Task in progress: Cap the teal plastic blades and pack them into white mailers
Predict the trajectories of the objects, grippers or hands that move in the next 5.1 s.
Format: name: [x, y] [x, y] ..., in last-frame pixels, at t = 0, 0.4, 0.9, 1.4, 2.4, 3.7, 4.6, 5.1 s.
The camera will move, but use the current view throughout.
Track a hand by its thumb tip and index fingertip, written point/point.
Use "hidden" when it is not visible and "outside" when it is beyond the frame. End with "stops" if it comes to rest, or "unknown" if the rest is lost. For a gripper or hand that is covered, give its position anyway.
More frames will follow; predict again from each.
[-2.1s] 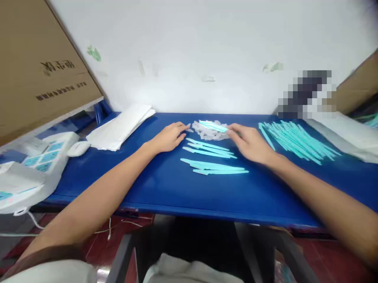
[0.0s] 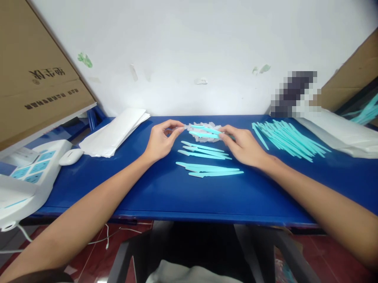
teal plastic blade: [206, 130] [205, 131] [206, 131] [203, 135] [202, 137] [203, 146] hidden hidden
teal plastic blade: [207, 128] [208, 126] [210, 123] [207, 126] [207, 126] [206, 134] [205, 143] hidden
translucent blade cap: [185, 127] [187, 128] [186, 128] [188, 131] [188, 135] hidden hidden hidden
translucent blade cap: hidden hidden hidden hidden [180, 125] [184, 127] [187, 143] hidden
left hand: [184, 128]/[184, 128] [185, 130]/[185, 129] [184, 127]/[183, 127] [188, 129]/[184, 128] [181, 122]/[174, 124] [183, 126]/[178, 122] [185, 132]/[187, 138] [179, 130]/[181, 140]
right hand: [220, 134]/[216, 136] [221, 133]/[218, 134] [222, 131]/[218, 132] [219, 135]/[217, 134] [218, 134]/[215, 134] [217, 139]/[214, 140] [214, 146]/[216, 151] [210, 167]/[210, 164]

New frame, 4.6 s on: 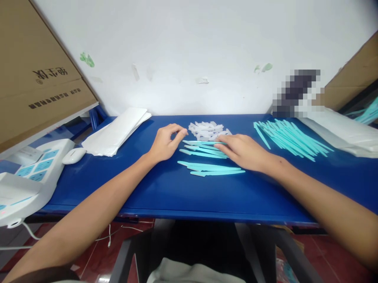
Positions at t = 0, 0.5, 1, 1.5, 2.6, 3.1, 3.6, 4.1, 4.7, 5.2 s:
teal plastic blade: [204, 165] [204, 165] [203, 163] [218, 115] [213, 117] [205, 127] [204, 130] [202, 136] [202, 136] [213, 119]
teal plastic blade: [213, 168] [213, 168] [221, 174] [230, 118] [226, 117] [215, 128] [213, 129] [211, 134] [212, 128] [228, 114]
translucent blade cap: hidden hidden hidden hidden [176, 137] [183, 127] [183, 130] [188, 135] [191, 135] hidden
left hand: [187, 131]/[189, 137] [181, 129]/[182, 139] [175, 123]/[179, 130] [195, 140]/[201, 135] [176, 137]/[176, 137] [182, 122]/[185, 128] [183, 122]/[185, 131] [191, 129]/[190, 127] [194, 127]/[194, 127] [184, 135]/[193, 130]
right hand: [216, 145]/[218, 150] [212, 166]/[212, 163] [218, 173]/[228, 176] [232, 127]/[235, 127] [229, 125]/[223, 126] [223, 134]/[216, 130] [227, 134]/[216, 132] [220, 139]/[210, 137] [217, 135]/[212, 138] [229, 123]/[232, 133]

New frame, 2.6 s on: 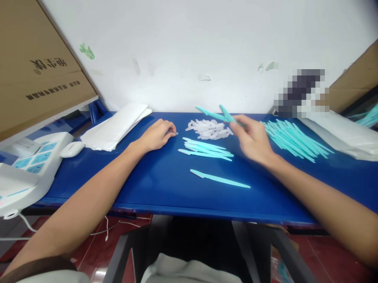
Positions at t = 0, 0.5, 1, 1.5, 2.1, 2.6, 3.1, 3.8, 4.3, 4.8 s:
teal plastic blade: [214, 115] [205, 125] [204, 127] [202, 134] [203, 133] [214, 116] [209, 135] [204, 152] hidden hidden
teal plastic blade: [227, 115] [216, 125] [214, 127] [211, 131] [212, 126] [229, 111] [224, 119] [212, 129] [210, 140] [212, 138]
translucent blade cap: [176, 134] [183, 124] [183, 127] [188, 132] [191, 132] hidden hidden hidden hidden hidden
translucent blade cap: hidden hidden hidden hidden hidden [191, 127] [175, 133] [191, 122] [199, 134] [202, 132]
left hand: [176, 134]/[175, 134] [183, 118]/[185, 125] [184, 118]/[185, 127] [192, 126]/[190, 124] [194, 124]/[195, 124] [184, 133]/[193, 127] [172, 133]/[177, 129] [193, 124]/[186, 122] [203, 131]/[204, 131] [197, 157]/[203, 129]
right hand: [230, 123]/[224, 124] [224, 132]/[216, 128] [227, 132]/[217, 129] [220, 137]/[210, 135] [217, 133]/[212, 136] [230, 121]/[232, 131] [225, 128]/[222, 133] [217, 138]/[211, 139] [214, 145]/[208, 147] [213, 144]/[214, 148]

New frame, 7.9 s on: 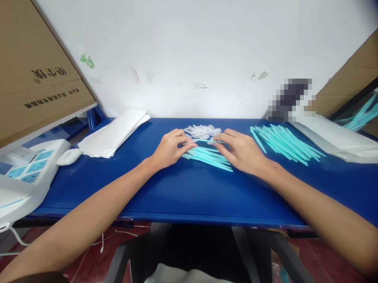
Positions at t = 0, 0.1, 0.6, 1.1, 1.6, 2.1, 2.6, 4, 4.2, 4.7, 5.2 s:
bundle of teal blades: [208, 157] [208, 157] [208, 157] [200, 155] [200, 156] [198, 157] [196, 154] hidden hidden [217, 139] [203, 144]
white bubble mailer: [113, 133] [113, 133] [113, 133] [113, 133] [113, 133] [113, 133] [113, 133] [113, 133] [113, 133] [113, 133] [122, 127]
left hand: [196, 145]/[194, 146] [196, 145]/[194, 145] [195, 138]/[190, 143] [182, 132]/[172, 143] [194, 164]/[196, 143] [196, 162]/[192, 155] [196, 158]/[197, 153] [253, 101]/[243, 138] [246, 91]/[237, 130] [233, 106]/[239, 114] [129, 125]/[120, 111]
right hand: [217, 144]/[212, 143] [218, 144]/[213, 143] [211, 148]/[209, 149] [207, 165]/[201, 144] [207, 166]/[206, 152] [207, 167]/[211, 166] [203, 160]/[202, 158] [193, 148]/[201, 154] [194, 151]/[206, 153] [190, 152]/[204, 153] [192, 155]/[209, 158]

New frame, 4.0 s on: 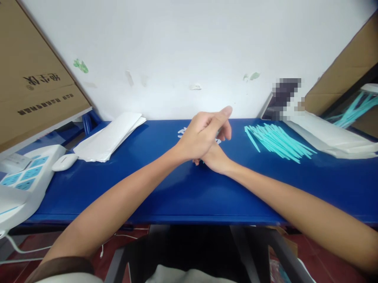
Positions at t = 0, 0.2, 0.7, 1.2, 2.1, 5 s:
bundle of teal blades: hidden hidden [208, 142] [196, 146] [178, 175] hidden
white bubble mailer: [109, 137] [109, 137] [109, 137] [118, 131] [74, 177] [334, 129]
left hand: [240, 105]/[234, 139] [233, 95]/[228, 132] [223, 109]/[230, 116] [125, 128]/[116, 115] [80, 187]/[103, 151] [163, 124]/[168, 127]
right hand: [188, 150]/[196, 156] [188, 153]/[201, 154] [184, 154]/[198, 154] [186, 156]/[204, 159] [190, 164]/[194, 168] [322, 123]/[342, 126]

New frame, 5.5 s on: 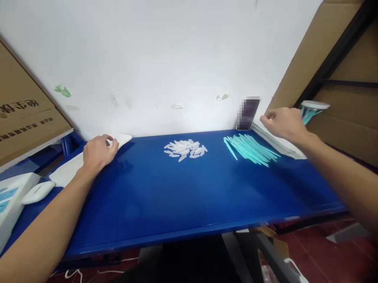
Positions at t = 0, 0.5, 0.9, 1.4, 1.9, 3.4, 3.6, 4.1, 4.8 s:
white bubble mailer: [80, 163] [107, 146] [109, 126] [169, 194] [168, 207] [170, 212] stops
teal plastic blade: hidden hidden hidden hidden hidden [224, 148] [223, 150] [194, 162] [199, 170]
left hand: [118, 142]/[115, 143] [120, 150]/[105, 134] [107, 134]/[108, 125] [182, 220]/[192, 196] [185, 210]/[190, 186] [181, 186]/[187, 170] [180, 186]/[187, 171] [164, 158]/[163, 169] [179, 176]/[185, 167]
right hand: [262, 117]/[264, 122] [238, 131]/[243, 132] [242, 154]/[248, 152] [241, 151]/[249, 154] unknown

